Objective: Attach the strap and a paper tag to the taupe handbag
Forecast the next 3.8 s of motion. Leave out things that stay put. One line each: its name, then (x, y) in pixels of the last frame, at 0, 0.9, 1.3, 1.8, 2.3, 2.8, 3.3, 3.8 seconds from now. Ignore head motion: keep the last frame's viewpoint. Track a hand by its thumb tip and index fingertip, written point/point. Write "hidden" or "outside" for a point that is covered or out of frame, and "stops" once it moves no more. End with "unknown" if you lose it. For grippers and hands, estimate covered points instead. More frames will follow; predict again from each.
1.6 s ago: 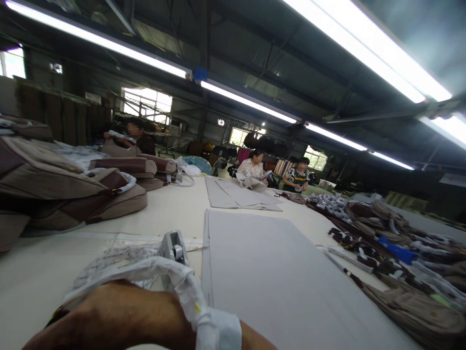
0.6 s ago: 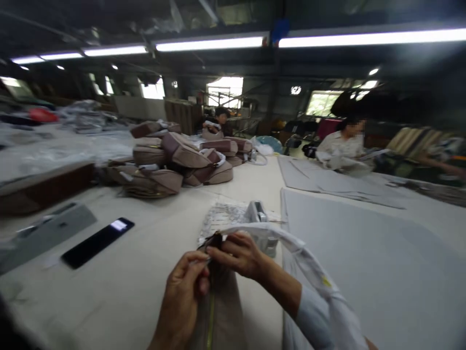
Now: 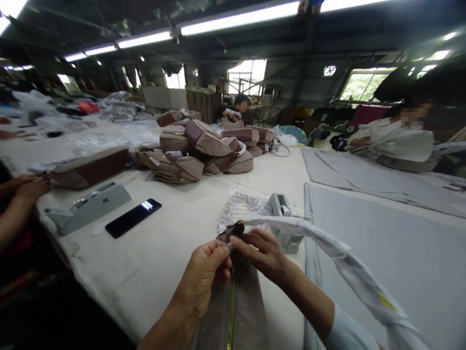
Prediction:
taupe handbag with wrapped strap: (233, 301) (231, 300) (225, 298) (206, 296) (214, 298) (216, 308) (232, 326) (227, 321)
white paper zipper wrap: (226, 247) (233, 246) (231, 258) (235, 261) (233, 263) (231, 265) (232, 273) (230, 286)
left hand: (232, 243)/(228, 253) (234, 247)/(233, 256) (230, 260)/(232, 264) (230, 267)/(237, 269) (236, 267)/(241, 272) (225, 267)/(233, 265) (236, 269)/(235, 283) (231, 288)/(232, 300)
right hand: (248, 247)/(238, 241) (304, 237)/(305, 245) (289, 248)/(291, 257) (236, 254)/(245, 263) (240, 257)/(250, 270) (234, 274)/(238, 268) (239, 278)/(246, 274) (232, 281)/(234, 279)

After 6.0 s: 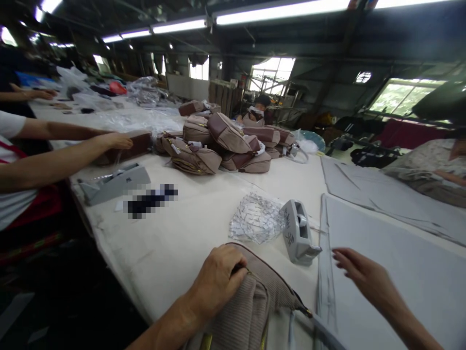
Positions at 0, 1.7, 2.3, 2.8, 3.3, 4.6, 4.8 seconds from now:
taupe handbag with wrapped strap: (244, 306) (245, 282) (241, 279) (241, 280) (243, 283) (234, 302) (234, 302)
white paper zipper wrap: (292, 329) hidden (278, 294) (278, 294) (280, 297) (283, 304) (283, 304)
small white paper tag: hidden hidden hidden hidden (258, 224) (250, 223) (246, 245)
left hand: (241, 269)/(247, 271) (237, 260)/(244, 257) (234, 261)/(242, 258) (235, 262)/(242, 258) (234, 261)/(242, 258) (258, 226)/(256, 216) (247, 240)/(244, 246)
right hand: (318, 247)/(315, 247) (238, 226)/(239, 225) (239, 226)/(240, 229) (248, 220)/(249, 222) (249, 221)/(249, 226) (262, 226)/(261, 220) (265, 233)/(259, 228)

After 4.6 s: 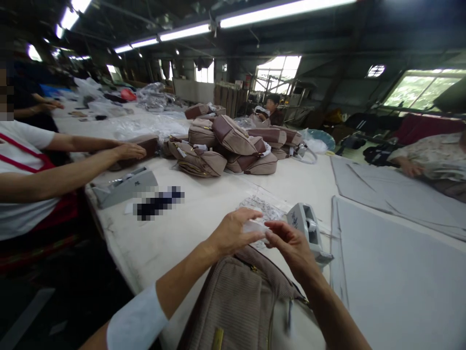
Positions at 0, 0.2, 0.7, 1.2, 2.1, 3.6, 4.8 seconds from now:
taupe handbag with wrapped strap: (239, 306) (239, 306) (230, 333) (234, 334) (239, 338) (236, 320) (234, 322)
small white paper tag: (256, 229) (251, 253) (216, 276) (226, 274) (252, 261) (241, 246) (234, 253)
left hand: (263, 232)/(262, 221) (252, 248)/(249, 254) (221, 269)/(219, 271) (229, 266)/(228, 270) (251, 258)/(251, 261) (242, 249)/(241, 251) (236, 258)/(240, 256)
right hand: (268, 233)/(267, 225) (271, 240)/(265, 234) (250, 267)/(247, 263) (250, 270)/(245, 264) (264, 258)/(259, 246) (246, 253)/(244, 252) (245, 259)/(240, 259)

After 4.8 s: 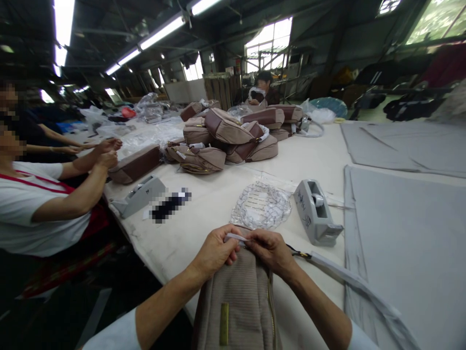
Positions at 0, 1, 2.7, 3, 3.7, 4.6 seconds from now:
taupe handbag with wrapped strap: (237, 297) (239, 306) (239, 281) (238, 287) (236, 290) (237, 286)
small white paper tag: (236, 238) (239, 249) (238, 251) (236, 252) (246, 257) (248, 263)
left hand: (239, 242)/(243, 240) (242, 250)/(238, 247) (244, 249)/(235, 259) (243, 250)/(238, 261) (239, 263)/(246, 269) (243, 265)/(246, 268)
right hand: (247, 242)/(243, 243) (249, 254)/(241, 254) (339, 236)/(341, 242) (337, 240)/(338, 247) (246, 248)/(254, 252) (247, 261)/(256, 261)

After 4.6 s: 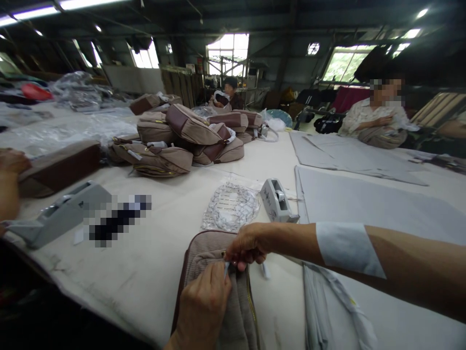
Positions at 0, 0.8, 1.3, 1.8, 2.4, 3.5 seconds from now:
taupe handbag with wrapped strap: (218, 294) (225, 322) (225, 331) (224, 333) (221, 334) (221, 321)
small white paper tag: (227, 266) (228, 257) (224, 257) (221, 262) (215, 271) (216, 268)
left hand: (223, 269)/(226, 272) (220, 254)/(220, 260) (222, 254)/(216, 262) (224, 259)/(212, 274) (218, 270)/(213, 282) (220, 268)/(218, 276)
right hand: (226, 264)/(236, 262) (231, 263)/(233, 264) (221, 264)/(222, 268) (216, 268)/(219, 273) (216, 273)/(215, 277) (227, 260)/(214, 272)

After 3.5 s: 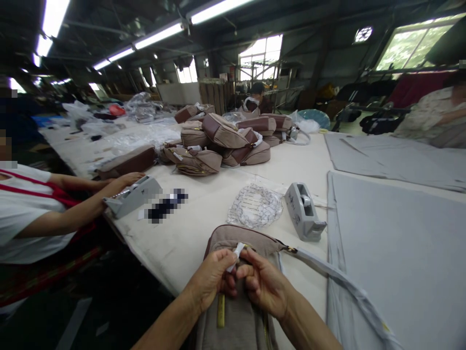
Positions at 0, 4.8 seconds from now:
taupe handbag with wrapped strap: (239, 297) (267, 115)
left hand: (240, 253)/(238, 261) (254, 214)/(258, 213)
right hand: (247, 251)/(235, 256) (301, 240)/(300, 231)

